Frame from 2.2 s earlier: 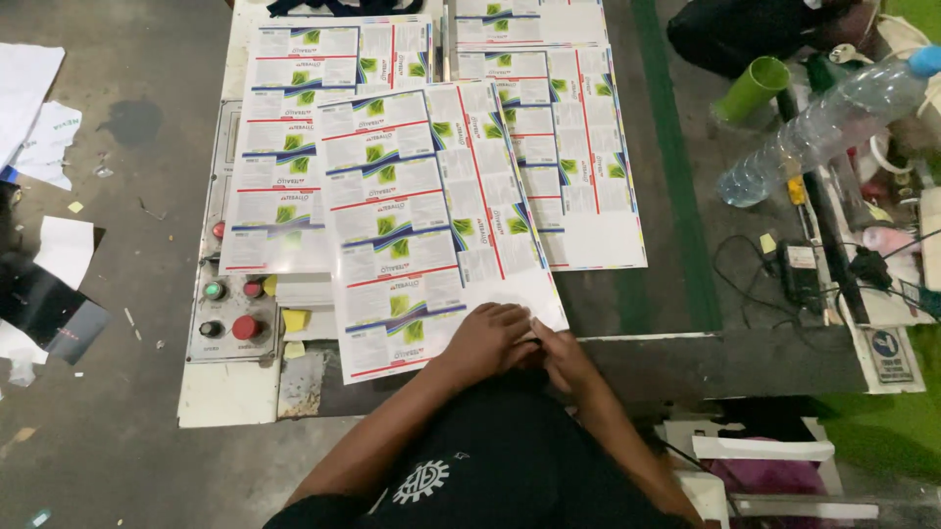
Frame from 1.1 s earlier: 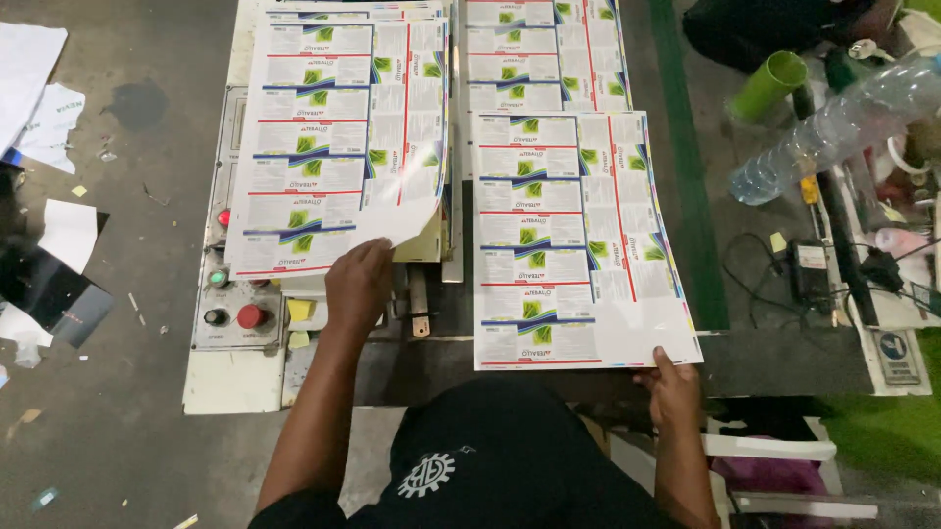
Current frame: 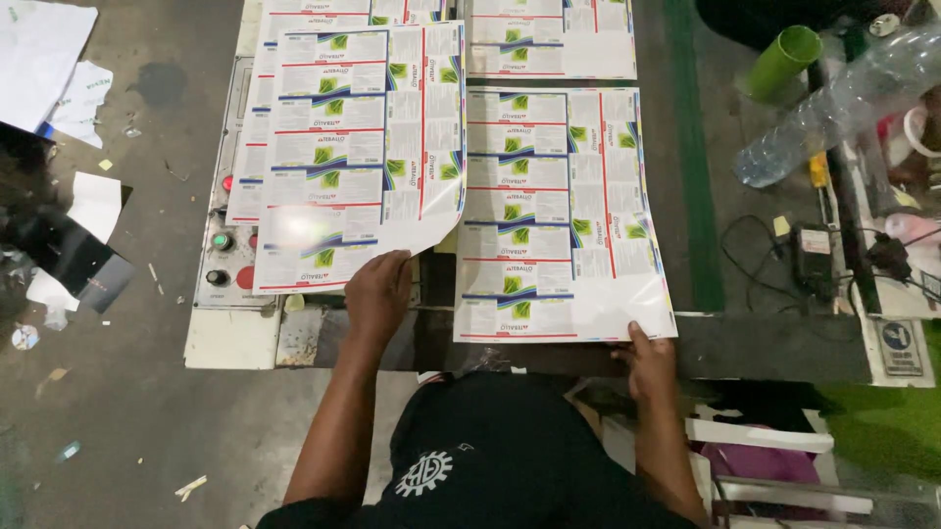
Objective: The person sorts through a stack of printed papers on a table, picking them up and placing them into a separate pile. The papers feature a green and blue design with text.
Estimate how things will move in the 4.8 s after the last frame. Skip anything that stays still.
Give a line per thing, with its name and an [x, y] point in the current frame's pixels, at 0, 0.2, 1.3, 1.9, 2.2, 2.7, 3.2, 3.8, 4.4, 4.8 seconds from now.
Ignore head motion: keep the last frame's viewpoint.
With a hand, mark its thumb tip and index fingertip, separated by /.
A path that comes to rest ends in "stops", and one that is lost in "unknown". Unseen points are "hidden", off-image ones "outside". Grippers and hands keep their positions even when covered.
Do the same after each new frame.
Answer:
printed label sheet: [559, 213] [576, 207] [378, 28] [378, 28] [378, 28] [378, 28] [378, 28] [378, 28] hidden hidden
printed label sheet: [365, 154] [381, 178] [417, 222] [511, 219] [542, 221] [546, 224] [534, 217] [529, 154] [499, 35] [499, 35]
printed label sheet: [253, 132] [253, 132] [253, 132] [253, 132] [253, 132] [253, 132] [253, 132] [264, 101] [379, 178] [433, 192]
left hand: [409, 265]/[406, 254] [423, 274]/[419, 264] [420, 294]/[417, 276] [202, 268]/[192, 282] [203, 273]/[191, 283] [195, 266]/[172, 272] [375, 242]/[345, 202] [344, 211]/[346, 204] [481, 299]/[482, 281] [426, 252]/[429, 236]
right hand: [633, 325]/[636, 312] [624, 292]/[623, 281] [543, 298]/[536, 292] [612, 329]/[611, 318] [631, 338]/[633, 328] [635, 347]/[635, 337] [620, 332]/[619, 322] [608, 269]/[608, 256] [504, 286]/[499, 279] [566, 296]/[567, 287]

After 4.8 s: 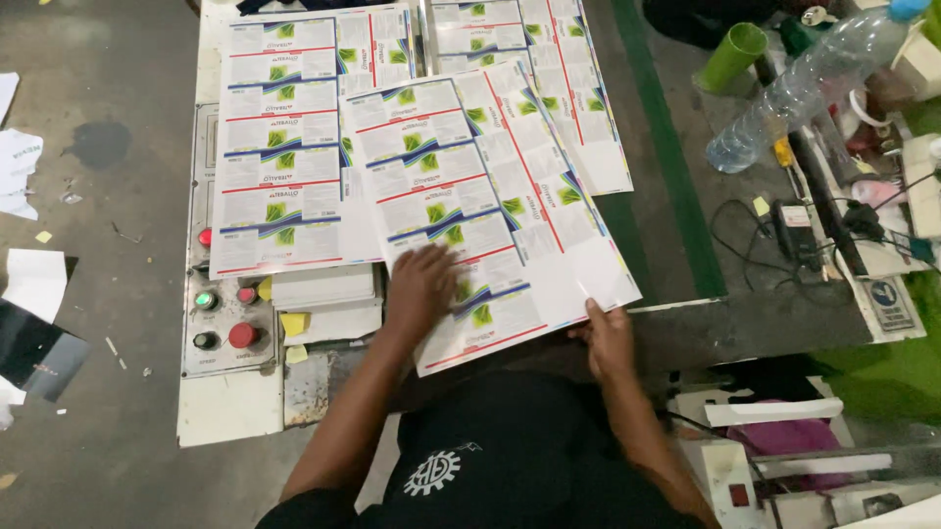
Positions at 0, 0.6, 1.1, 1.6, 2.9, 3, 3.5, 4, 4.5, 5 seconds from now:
printed label sheet: [485, 217] [564, 227] [571, 230] [556, 206] [510, 55] stops
printed label sheet: [316, 140] [316, 140] [347, 153] [347, 157] [503, 224] [524, 223] [561, 225] [559, 221] [547, 212] [500, 60]
printed label sheet: hidden hidden [228, 152] [228, 152] [228, 152] [228, 152] [326, 150] [343, 165] [345, 173] [348, 190]
left hand: [453, 277]/[453, 260] [402, 270]/[380, 232] [391, 253]/[390, 239] [394, 258]/[392, 249] [426, 259]/[423, 242] [413, 254]/[394, 229] [399, 259]/[390, 241] [416, 262]/[413, 252] [423, 272]/[420, 263] [433, 281]/[430, 274]
right hand: [590, 301]/[587, 291] [647, 326]/[648, 313] [650, 338]/[648, 328] [635, 300]/[634, 290] [618, 320]/[615, 308] [630, 323]/[627, 311] [658, 336]/[657, 323] [654, 338]/[655, 327] [648, 318]/[646, 307] [625, 311]/[630, 295]

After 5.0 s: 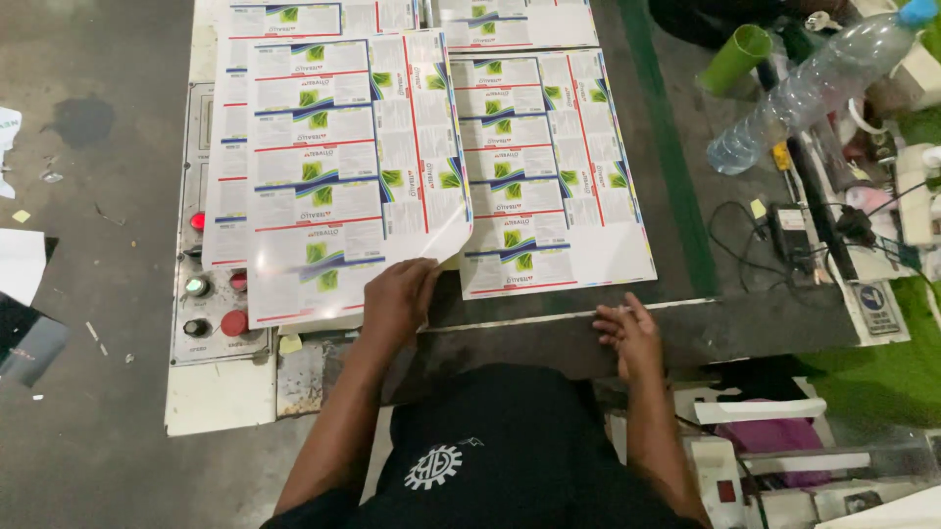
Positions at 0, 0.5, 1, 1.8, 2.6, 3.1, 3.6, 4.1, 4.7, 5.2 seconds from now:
printed label sheet: [357, 176] [433, 226] [505, 225] [588, 232] [561, 209] [528, 41] stops
printed label sheet: [229, 140] [229, 140] [229, 140] [347, 140] [352, 170] [372, 209] [440, 226] [553, 220] [571, 226] [565, 226]
printed label sheet: hidden hidden hidden hidden [228, 138] [228, 138] [228, 138] [228, 138] [319, 143] [341, 163]
left hand: [434, 272]/[431, 265] [532, 343]/[531, 320] [419, 248]/[414, 230] [383, 253]/[378, 248] [405, 266]/[402, 255] [466, 297]/[464, 288] [513, 327]/[509, 304] [389, 255]/[359, 221] [361, 237]/[359, 229] [396, 261]/[392, 258]
right hand: [622, 308]/[627, 293] [539, 319]/[529, 314] [615, 313]/[614, 299] [664, 343]/[664, 330] [645, 296]/[644, 287] [599, 312]/[596, 295] [552, 315]/[542, 316] [634, 314]/[631, 305] [650, 332]/[647, 324] [642, 331]/[637, 325]

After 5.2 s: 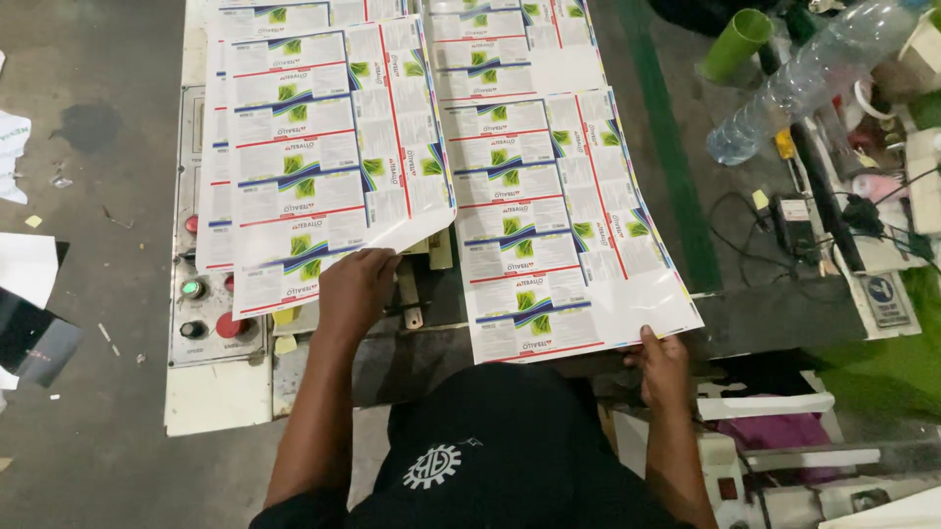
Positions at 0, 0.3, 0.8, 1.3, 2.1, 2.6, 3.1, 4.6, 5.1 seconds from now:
printed label sheet: [563, 225] [555, 212] [518, 49] [518, 49] [518, 49] [518, 49] [518, 49] hidden hidden
printed label sheet: [338, 165] [343, 165] [352, 189] [429, 232] [554, 224] [570, 224] [558, 218] [478, 20] [478, 20]
printed label sheet: [215, 140] [215, 140] [215, 140] [215, 140] [215, 140] [330, 160] [340, 162] [503, 207] [554, 213]
left hand: [395, 262]/[392, 259] [400, 263]/[394, 259] [416, 277]/[413, 269] [529, 341]/[523, 322] [388, 270]/[349, 228] [364, 243]/[358, 233] [389, 272]/[386, 264] [403, 260]/[394, 239] [383, 255]/[369, 239]
right hand: [646, 329]/[641, 323] [628, 312]/[622, 307] [614, 307]/[613, 291] [540, 310]/[529, 310] [637, 316]/[634, 308] [644, 328]/[643, 317] [634, 324]/[629, 317] [611, 300]/[610, 287] [652, 309]/[649, 299]

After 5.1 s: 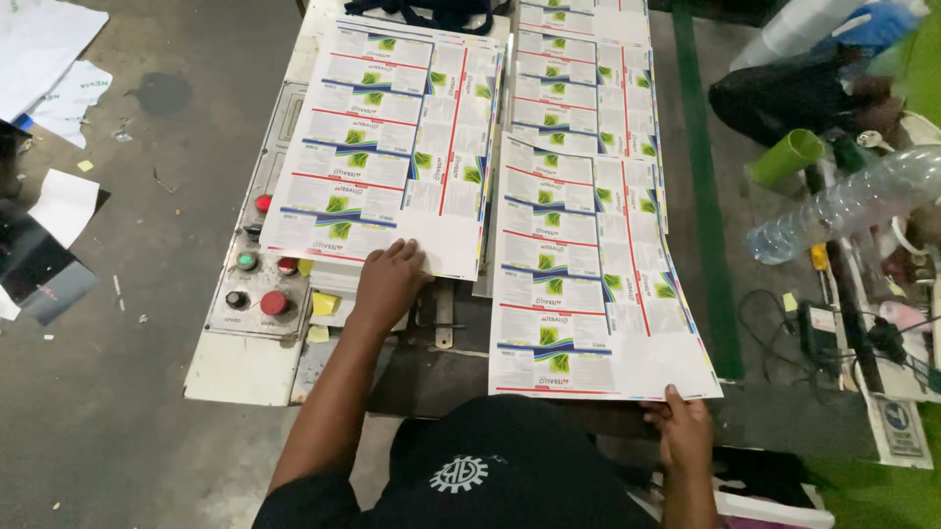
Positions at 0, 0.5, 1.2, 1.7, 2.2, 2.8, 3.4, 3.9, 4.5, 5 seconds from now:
printed label sheet: [600, 272] [604, 274] [611, 253] [622, 113] [622, 113] [622, 113] [622, 113] [622, 113] [622, 113] hidden
printed label sheet: [385, 147] [425, 157] [437, 163] [452, 187] [482, 248] [582, 273] [613, 281] [613, 279] [593, 238] [628, 117]
printed label sheet: hidden [307, 137] [307, 137] [307, 137] [307, 137] [307, 137] [402, 150] [416, 171] [415, 181] [489, 248]
left hand: [428, 276]/[419, 258] [435, 253]/[435, 247] [432, 280]/[429, 274] [448, 296]/[448, 287] [541, 381]/[541, 358] [438, 290]/[413, 244] [416, 243]/[415, 239] [435, 283]/[432, 281] [433, 285]/[432, 276] [544, 369]/[544, 355]
right hand: [671, 387]/[668, 377] [670, 402]/[670, 391] [651, 386]/[648, 378] [642, 373]/[651, 361] [551, 359]/[544, 351] [646, 387]/[647, 374] [666, 409]/[663, 400] [660, 409]/[661, 397] [646, 350]/[640, 345] [563, 372]/[552, 355]

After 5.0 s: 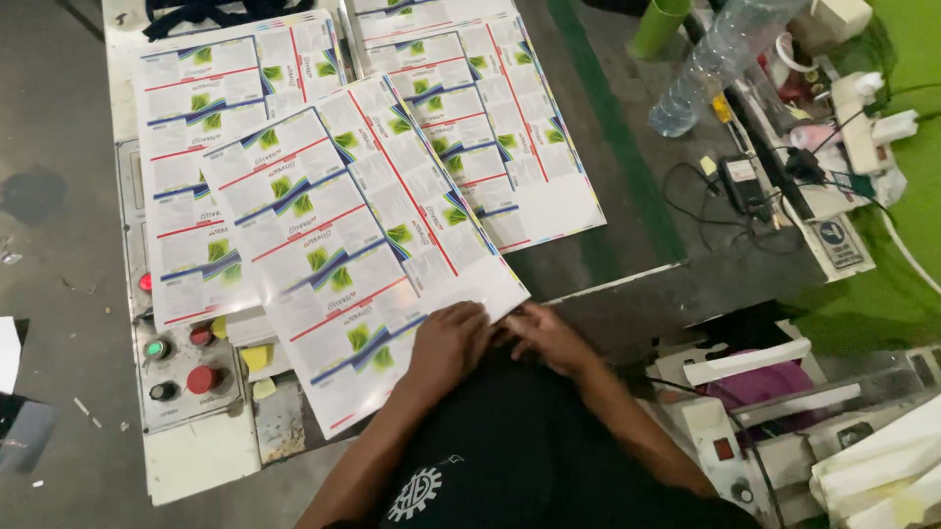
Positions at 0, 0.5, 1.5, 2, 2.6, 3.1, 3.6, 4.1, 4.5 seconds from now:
printed label sheet: [360, 250] [445, 224] [504, 221] [505, 212] [479, 172] [475, 110] stops
printed label sheet: [221, 125] [221, 125] [247, 192] [279, 180] [260, 202] [314, 237] [423, 228] [517, 217] [527, 218]
printed label sheet: hidden hidden [142, 188] [142, 188] [142, 188] [142, 188] [142, 188] [142, 188] [247, 178]
left hand: [488, 329]/[483, 316] [362, 286]/[358, 275] [332, 288]/[332, 276] [346, 297]/[340, 290] [354, 301]/[350, 293] [443, 316]/[442, 308] [414, 295]/[412, 278] [362, 303]/[330, 263] [326, 274]/[327, 267]
right hand: [513, 320]/[500, 307] [575, 295]/[569, 291] [622, 306]/[620, 295] [615, 304]/[609, 298] [586, 238]/[582, 237] [520, 310]/[510, 295] [550, 301]/[546, 298] [620, 304]/[616, 297] [627, 309]/[623, 306]

